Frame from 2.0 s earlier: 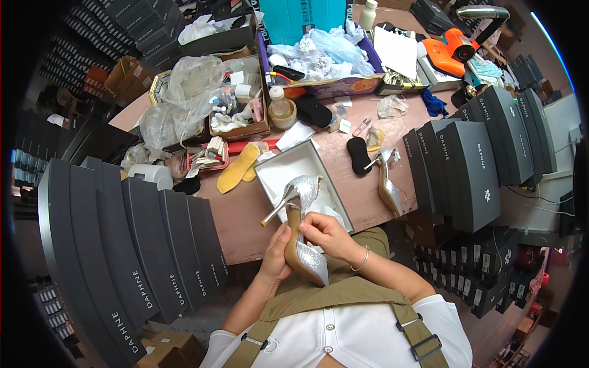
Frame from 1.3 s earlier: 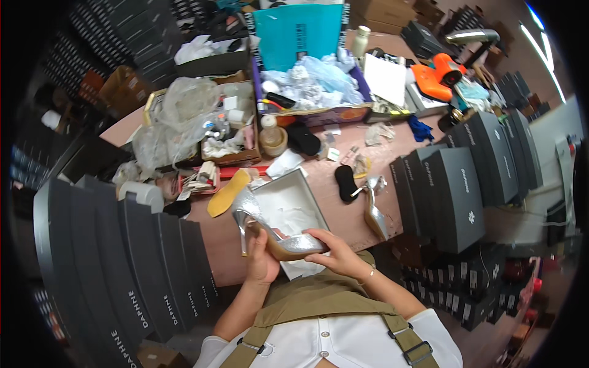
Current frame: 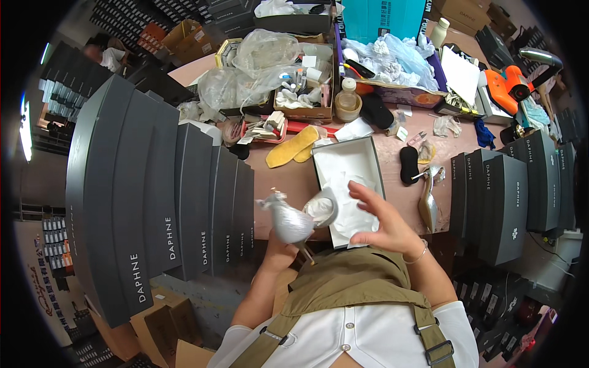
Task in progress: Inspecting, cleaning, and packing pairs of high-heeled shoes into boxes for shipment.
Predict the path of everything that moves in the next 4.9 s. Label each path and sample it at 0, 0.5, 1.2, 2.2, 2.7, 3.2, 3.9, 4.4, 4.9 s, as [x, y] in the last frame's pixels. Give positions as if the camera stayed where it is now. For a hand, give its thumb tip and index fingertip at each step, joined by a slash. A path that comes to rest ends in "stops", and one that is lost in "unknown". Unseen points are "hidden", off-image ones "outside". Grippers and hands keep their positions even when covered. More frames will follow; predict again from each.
silver high-heeled shoe: [299, 219] [318, 207] [262, 149] [292, 130] [301, 132] [295, 148] [324, 200] [354, 210] [358, 213]
small white cleaning cloth: hidden hidden hidden hidden hidden [376, 86] [378, 222] [372, 244] [356, 229]
left hand: [311, 236]/[307, 217] [321, 229]/[319, 214] [298, 192]/[297, 186] [313, 184]/[313, 178] [317, 182]/[318, 177] [307, 182]/[319, 183] [322, 209]/[333, 208] [336, 221]/[347, 214] [340, 222]/[350, 217]
right hand: [349, 246]/[348, 190] [337, 220]/[334, 198] [314, 104]/[315, 105] [355, 84]/[356, 81] [355, 95]/[358, 83] [374, 91]/[382, 81] [381, 206]/[377, 205] [361, 244]/[364, 240] [356, 234]/[360, 231]

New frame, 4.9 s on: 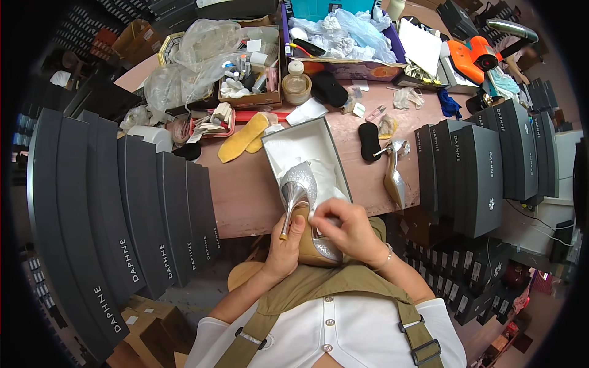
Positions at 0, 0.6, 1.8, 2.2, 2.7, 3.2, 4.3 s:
silver high-heeled shoe: [304, 213] [306, 210] [315, 211] [307, 186] [319, 155] stops
silver high-heeled shoe: [394, 174] [394, 174] [394, 174] [395, 168] [382, 170] [348, 193] [350, 204]
small white cleaning cloth: [314, 222] [318, 212] [335, 201] [401, 202] [384, 223] [365, 241] [357, 251]
left hand: [296, 216]/[308, 207] [294, 209]/[307, 206] [301, 209]/[313, 206] [290, 177]/[293, 172] [350, 187]/[350, 178] [338, 199]/[344, 194] [347, 225]/[351, 184]
right hand: [315, 227]/[319, 223] [321, 211]/[325, 209] [341, 200]/[343, 197] [398, 179]/[400, 182] [386, 195]/[386, 195] [363, 208]/[365, 207] [362, 208]/[361, 208]

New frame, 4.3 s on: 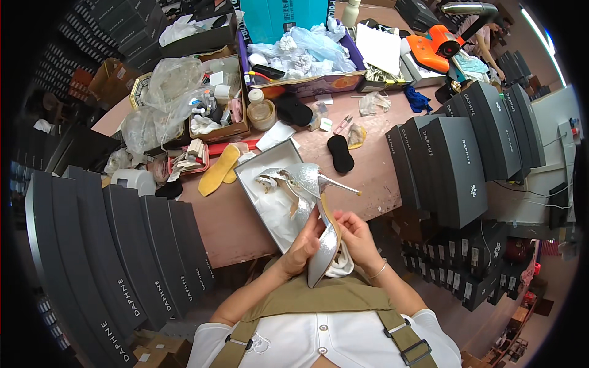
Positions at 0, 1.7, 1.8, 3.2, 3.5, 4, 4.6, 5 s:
silver high-heeled shoe: [276, 180] [293, 197] [293, 197] [210, 218] stops
silver high-heeled shoe: [323, 221] [367, 182] [366, 182] [341, 204] [358, 211] [346, 257] [405, 282] [413, 275]
small white cleaning cloth: [341, 262] [370, 103] stops
white translucent shoe bag: [281, 216] [281, 216] [281, 216] [296, 213] [290, 203] [311, 212] [358, 258] [391, 250]
left hand: [319, 242]/[323, 201] [294, 181]/[282, 184] [292, 182]/[282, 185] [273, 193]/[271, 182] [271, 186]/[273, 182] [295, 266]/[282, 268] [385, 305]/[398, 291] [418, 311]/[433, 300]
right hand: [338, 221]/[337, 222] [364, 202]/[370, 199] [362, 203]/[369, 199] [377, 221]/[361, 208] [406, 232]/[378, 214] [406, 236]/[362, 238] [421, 266]/[399, 263] [386, 271]/[385, 257]

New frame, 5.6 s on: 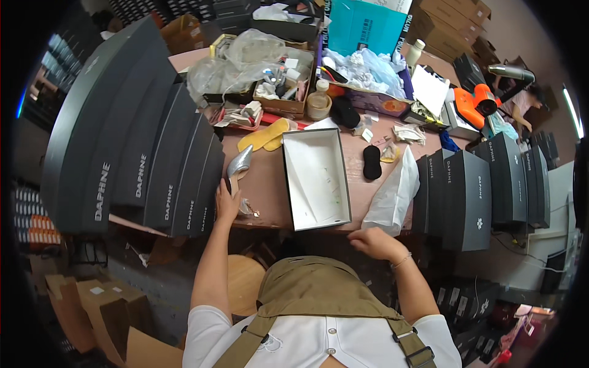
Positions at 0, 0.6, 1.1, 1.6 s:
silver high-heeled shoe: [237, 179] [317, 179] [308, 195] [252, 197]
open gray shoebox with white interior: [317, 179] [317, 179] [308, 185] [264, 180]
left hand: [238, 190]/[224, 179] [312, 199]/[316, 195] [282, 203]/[283, 193] [234, 199]/[239, 193]
right hand: [356, 241]/[356, 235] [314, 222]/[317, 195] [347, 202]/[347, 187] [315, 203]/[322, 194]

